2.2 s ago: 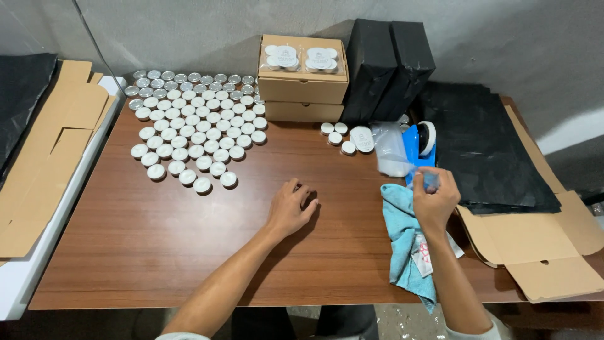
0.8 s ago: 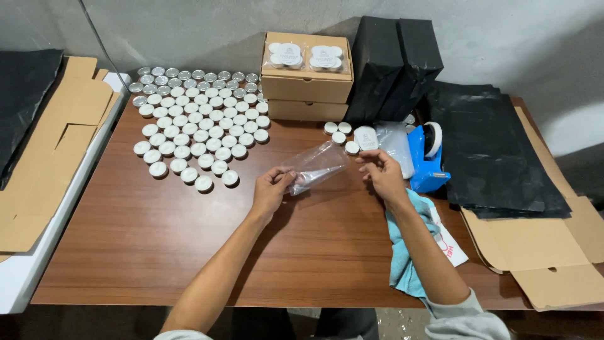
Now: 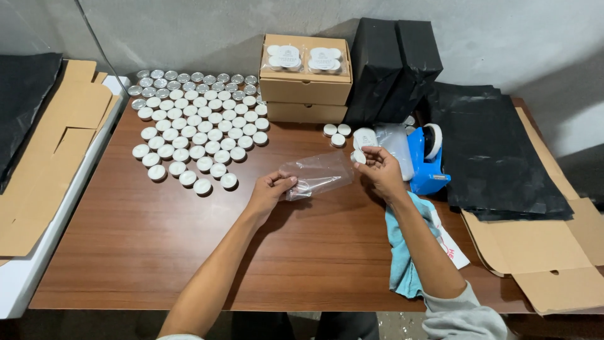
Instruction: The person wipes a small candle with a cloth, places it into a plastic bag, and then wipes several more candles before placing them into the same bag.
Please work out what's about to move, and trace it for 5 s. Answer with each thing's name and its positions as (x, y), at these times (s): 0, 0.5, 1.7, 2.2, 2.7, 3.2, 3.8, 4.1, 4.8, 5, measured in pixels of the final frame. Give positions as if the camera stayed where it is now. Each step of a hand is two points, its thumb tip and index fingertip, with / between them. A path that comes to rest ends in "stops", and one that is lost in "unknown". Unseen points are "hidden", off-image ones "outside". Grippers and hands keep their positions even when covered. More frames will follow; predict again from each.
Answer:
clear plastic bag: (317, 176) (318, 185) (309, 162) (296, 155) (312, 164) (321, 170) (332, 184) (341, 192) (326, 182) (322, 174)
white tealight candle: (359, 157) (350, 182) (293, 179) (288, 175) (297, 181) (303, 187) (313, 196) (320, 203) (310, 196) (308, 193)
white tealight candle: (338, 140) (338, 140) (338, 140) (347, 162) (357, 186) (360, 183) (362, 180) (342, 194) (305, 179) (299, 176)
white tealight candle: (343, 129) (343, 129) (343, 129) (343, 129) (358, 169) stops
white tealight candle: (329, 129) (329, 129) (329, 129) (329, 129) (345, 174) stops
left hand: (298, 180)/(295, 179) (307, 185)/(308, 185) (281, 167)/(292, 165) (277, 164)/(288, 161) (294, 176)/(300, 167) (302, 184)/(306, 170) (312, 195)/(316, 179) (321, 203)/(324, 189) (313, 192)/(313, 181) (307, 184)/(309, 177)
right hand: (354, 164)/(363, 149) (352, 194)/(344, 174) (355, 159)/(351, 150) (326, 159)/(330, 140) (349, 194)/(357, 165) (353, 192)/(368, 184) (364, 192)/(367, 171) (352, 199)/(349, 189) (380, 168)/(372, 167) (361, 181)/(369, 163)

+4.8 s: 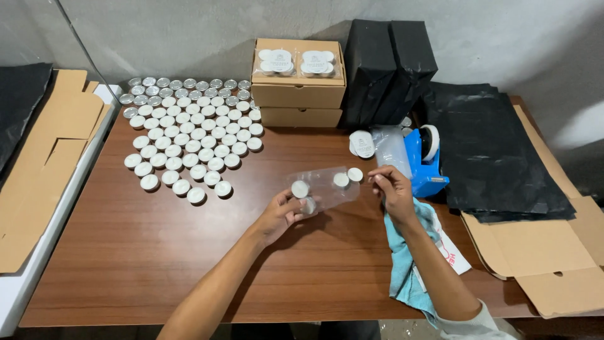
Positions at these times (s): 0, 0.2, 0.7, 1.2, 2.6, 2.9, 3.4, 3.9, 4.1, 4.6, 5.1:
clear plastic bag: (323, 190) (318, 183) (325, 189) (333, 201) (324, 195) (330, 206) (329, 208) (319, 200) (329, 199) (335, 209) (330, 206)
white tealight candle: (307, 205) (304, 201) (306, 204) (311, 214) (302, 210) (308, 220) (310, 222) (306, 217) (323, 222) (339, 231) (335, 224)
white tealight candle: (300, 189) (295, 185) (301, 187) (309, 196) (297, 193) (307, 201) (309, 203) (298, 203) (311, 213) (322, 230) (318, 225)
white tealight candle: (355, 175) (355, 175) (369, 177) (329, 213) (320, 206) (327, 219) (328, 221) (323, 213) (335, 212) (343, 218) (339, 210)
white tealight candle: (341, 179) (341, 179) (341, 179) (341, 179) (365, 187) (353, 200) (333, 201) (315, 197) (323, 202) (326, 217) (322, 211)
left hand: (309, 201)/(309, 190) (303, 193)/(306, 186) (298, 189)/(307, 188) (312, 205)/(316, 193) (306, 191)/(311, 190) (319, 209)/(320, 205) (322, 212)/(321, 203) (312, 201)/(311, 194) (319, 210)/(316, 201) (321, 213)/(326, 206) (317, 205)/(327, 193)
right hand: (378, 174)/(369, 173) (359, 188)/(367, 169) (368, 187)/(372, 169) (354, 204)/(347, 183) (363, 199)/(362, 177) (357, 212)/(350, 190) (347, 211)/(345, 196) (343, 211)/(342, 206) (353, 200)/(353, 197) (362, 189)/(349, 177) (365, 160)/(363, 150)

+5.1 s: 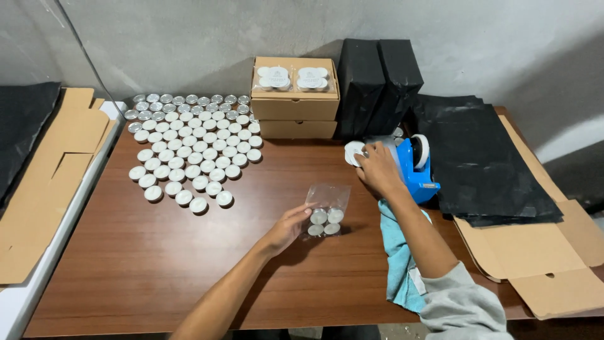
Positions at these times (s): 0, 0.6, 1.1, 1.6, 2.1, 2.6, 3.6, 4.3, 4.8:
round white paper label: (356, 152) (365, 136) (349, 158) (339, 177) (346, 180) (331, 212) (327, 220) (325, 218) (330, 213)
right hand: (359, 168)/(357, 158) (372, 144)/(381, 141) (354, 165)/(352, 137) (343, 178)/(334, 164) (349, 177)/(342, 164) (340, 211)/(336, 208) (328, 210)/(335, 207) (337, 209)/(332, 206) (349, 204)/(346, 202)

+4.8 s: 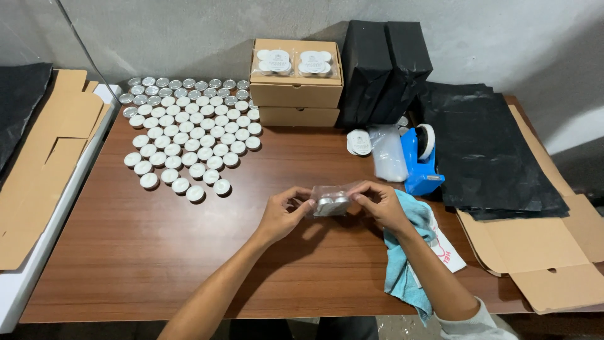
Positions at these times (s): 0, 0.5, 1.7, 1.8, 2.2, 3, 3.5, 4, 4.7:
clear plastic bag: (331, 200) (333, 200) (335, 208) (334, 209) (335, 211) (335, 211) (335, 210) (338, 223) (334, 225)
left hand: (316, 203)/(316, 194) (312, 207)/(307, 212) (318, 216)/(314, 206) (318, 215)/(313, 206) (317, 217)/(314, 207) (319, 217)/(315, 207) (319, 217)/(317, 207) (325, 230)/(315, 227) (327, 233)/(318, 229)
right hand: (350, 196)/(348, 194) (355, 193)/(362, 186) (343, 213)/(348, 203) (358, 199)/(362, 188) (434, 172)/(433, 173) (438, 181)/(435, 185) (431, 184)/(427, 184) (357, 204)/(350, 203) (339, 216)/(333, 213)

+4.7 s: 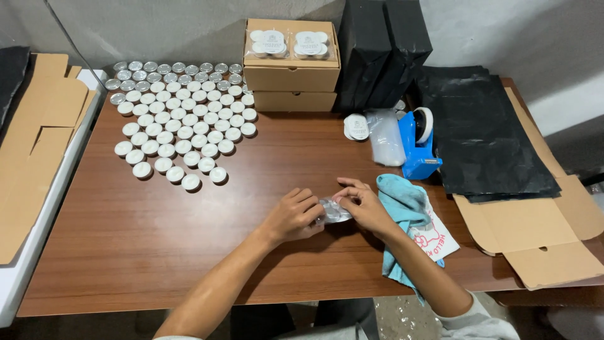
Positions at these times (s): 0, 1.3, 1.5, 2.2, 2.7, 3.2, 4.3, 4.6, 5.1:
clear plastic bag: (333, 211) (326, 195) (324, 192) (322, 123) stops
round white paper label: hidden (326, 194) (325, 190) (324, 121) stops
light blue cloth with white patch: (410, 225) (410, 225) (410, 225) (410, 225) (410, 225) (407, 239) (368, 227) (351, 216) (350, 211)
white tealight candle: (218, 175) (218, 175) (218, 175) (218, 175) (218, 175) (218, 175) (272, 173) (317, 182) (318, 179)
left hand: (325, 219)/(316, 215) (309, 195)/(307, 184) (298, 180)/(297, 178) (287, 173)/(290, 173) (289, 175)/(291, 174) (294, 174)/(294, 173) (278, 183)/(268, 167) (324, 192)/(320, 172) (322, 189)/(316, 169)
right hand: (337, 202)/(331, 199) (339, 192)/(344, 174) (327, 215)/(322, 203) (326, 142)/(320, 130) (373, 176)/(376, 168) (425, 194)/(426, 192) (334, 184)/(332, 177) (330, 183)/(320, 171) (328, 189)/(326, 169)

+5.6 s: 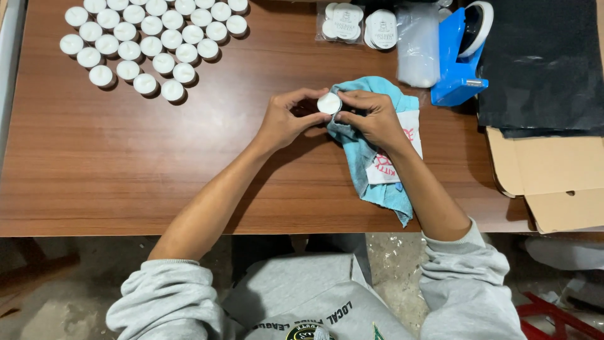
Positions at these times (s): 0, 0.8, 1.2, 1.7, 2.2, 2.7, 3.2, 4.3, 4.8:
light blue cloth with white patch: (372, 151) (388, 162) (402, 165) (400, 165) (398, 175) (396, 171) (403, 177) (396, 174) (395, 171)
white tealight candle: (328, 104) (332, 105) (333, 105) (333, 106) (335, 110) (335, 110) (341, 113) (338, 112) (333, 108)
left hand: (332, 116)/(329, 91) (330, 119)/(325, 94) (330, 120)/(324, 97) (331, 120)/(324, 99) (330, 121)/(332, 94) (334, 122)/(331, 101) (335, 122)/(338, 101) (330, 121)/(336, 98) (325, 119)/(330, 96)

